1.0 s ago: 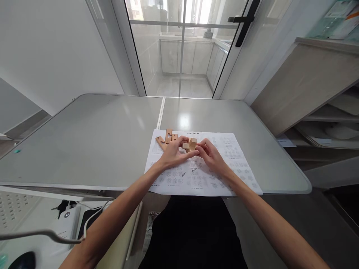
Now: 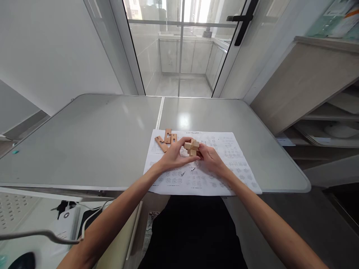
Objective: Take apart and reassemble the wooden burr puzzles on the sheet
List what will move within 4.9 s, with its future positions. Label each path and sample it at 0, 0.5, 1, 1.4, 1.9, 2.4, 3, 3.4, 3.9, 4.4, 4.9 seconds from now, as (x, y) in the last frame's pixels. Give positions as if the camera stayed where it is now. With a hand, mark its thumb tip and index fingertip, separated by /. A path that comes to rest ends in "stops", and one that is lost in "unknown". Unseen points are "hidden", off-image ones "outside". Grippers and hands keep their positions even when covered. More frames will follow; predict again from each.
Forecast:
light wooden notched block: (194, 149) (196, 150) (194, 148) (194, 143) stops
left hand: (200, 158)/(196, 144) (200, 161)/(201, 143) (198, 152)/(200, 145) (196, 147)/(196, 146) (197, 150)/(198, 143) (197, 150)/(198, 140) (196, 148)/(198, 141) (196, 150)/(197, 142) (195, 148)/(196, 142) (197, 151)/(197, 143) (197, 152)/(195, 141)
right hand: (200, 143)/(202, 156) (200, 138)/(202, 155) (199, 141)/(199, 156) (199, 144)/(200, 155) (198, 146)/(199, 154) (198, 145)/(199, 152) (199, 143)/(201, 154) (198, 145)/(201, 155) (198, 144)/(199, 153) (195, 147)/(198, 143) (195, 146)/(194, 143)

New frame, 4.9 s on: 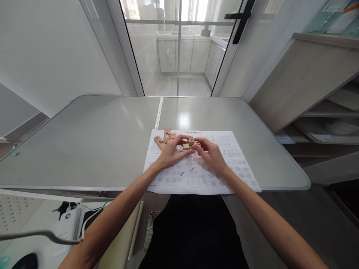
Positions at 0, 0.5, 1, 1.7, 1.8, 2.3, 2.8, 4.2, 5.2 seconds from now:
light wooden notched block: (191, 141) (191, 141) (192, 142) (190, 147) (190, 148) (190, 144) (189, 148) (188, 149) (192, 147)
left hand: (196, 152)/(193, 141) (196, 150)/(193, 141) (194, 147)/(195, 142) (190, 141)/(192, 144) (190, 141)/(192, 147) (194, 145)/(194, 146) (192, 143)/(191, 150) (192, 142)/(191, 146) (192, 145)/(194, 137)
right hand: (194, 145)/(192, 142) (194, 145)/(193, 143) (194, 145)/(197, 147) (195, 148)/(196, 148) (196, 149)/(196, 149) (195, 144)/(195, 145) (194, 149)/(193, 148) (191, 149)/(193, 147) (195, 145)/(197, 143)

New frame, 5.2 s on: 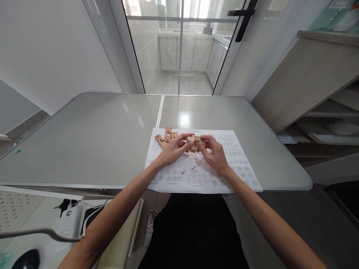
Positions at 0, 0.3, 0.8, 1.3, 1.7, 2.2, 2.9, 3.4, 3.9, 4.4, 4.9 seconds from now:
light wooden notched block: (190, 139) (190, 141) (188, 145) (188, 142) (191, 139) (191, 139) (190, 139) (190, 141) (191, 142) (190, 148) (190, 143)
left hand: (193, 144)/(196, 136) (198, 153)/(197, 138) (199, 158)/(199, 142) (199, 154)/(198, 141) (193, 144)/(197, 140) (194, 143)/(194, 142) (192, 142)/(191, 142) (193, 143)/(193, 143) (194, 144)/(193, 144) (193, 143)/(194, 143) (197, 148)/(199, 138)
right hand: (197, 144)/(198, 142) (197, 143)/(198, 142) (194, 147)/(194, 146) (196, 143)/(196, 143) (199, 141)/(200, 142) (192, 150)/(194, 140) (192, 148)/(195, 140) (190, 152)/(196, 140) (191, 152)/(196, 140) (189, 152)/(191, 141) (198, 140)/(192, 137)

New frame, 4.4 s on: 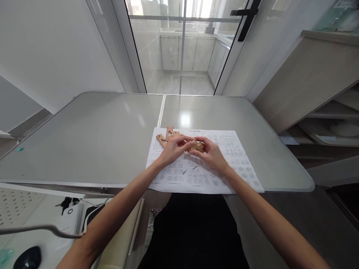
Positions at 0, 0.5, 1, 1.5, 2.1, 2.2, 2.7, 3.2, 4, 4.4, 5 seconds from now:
light wooden notched block: (197, 145) (195, 141) (193, 137) (180, 133) (175, 135) (174, 135) (169, 136) stops
light wooden notched block: (192, 147) (191, 143) (190, 148) (192, 147) (190, 143) (190, 143) (187, 141) (179, 139) hidden hidden (174, 144)
light wooden notched block: (201, 146) (199, 144) (197, 145) (197, 140) (197, 140) (197, 140) (196, 137) (195, 139) (192, 142) (183, 141) (180, 137)
left hand: (195, 143)/(196, 142) (198, 148)/(200, 137) (191, 139)/(193, 137) (179, 132)/(179, 136) (195, 145)/(192, 146) (197, 147)/(192, 147) (194, 142)/(189, 147) (195, 146)/(194, 148) (188, 141)/(185, 141) (186, 141)/(186, 137) (195, 155)/(199, 154)
right hand: (190, 152)/(192, 141) (200, 140)/(193, 137) (197, 142)/(190, 140) (199, 140)/(195, 139) (198, 142)/(196, 137) (198, 143)/(197, 137) (197, 143)/(195, 140) (195, 144)/(198, 141) (193, 149)/(192, 144) (194, 149)/(185, 145) (200, 154)/(193, 153)

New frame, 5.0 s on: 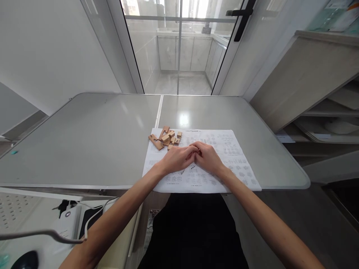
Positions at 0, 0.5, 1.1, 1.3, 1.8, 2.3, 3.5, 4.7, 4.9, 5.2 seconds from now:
light wooden notched block: (167, 137) (167, 137) (167, 137) (167, 137) (167, 137) (167, 137) hidden (172, 138) (173, 139) (175, 136)
flat brown slotted wooden piece: (155, 142) (155, 142) (155, 142) (155, 142) (155, 142) (155, 142) hidden (162, 149) stops

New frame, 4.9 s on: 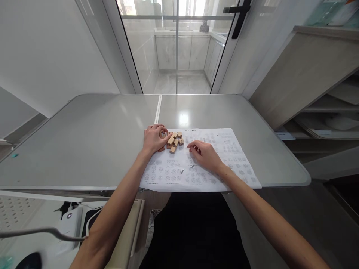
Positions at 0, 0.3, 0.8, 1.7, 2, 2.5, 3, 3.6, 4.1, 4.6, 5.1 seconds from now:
flat brown slotted wooden piece: (161, 149) (161, 148) (160, 149) (160, 149) (160, 149) (160, 147) (163, 147) hidden hidden hidden (198, 138)
flat brown slotted wooden piece: (168, 145) (168, 141) (167, 139) (166, 145) (166, 145) (164, 142) (161, 139) (163, 141) (187, 139) (196, 130) (207, 131)
left hand: (172, 134)/(168, 134) (168, 131)/(164, 131) (169, 133)/(168, 133) (167, 131)/(164, 140) (169, 130)/(162, 144) (163, 127)/(156, 142) (164, 134)/(159, 146) (161, 134)/(157, 146) (181, 130)/(181, 146) (196, 120)/(189, 142) (178, 110)/(186, 128)
right hand: (192, 149)/(188, 150) (192, 148)/(188, 150) (192, 148)/(188, 151) (192, 148)/(188, 151) (192, 148)/(188, 150) (192, 148)/(188, 150) (192, 148)/(188, 151) (191, 149)/(188, 151) (189, 148)/(188, 146) (193, 145)/(192, 146) (206, 133)/(207, 132)

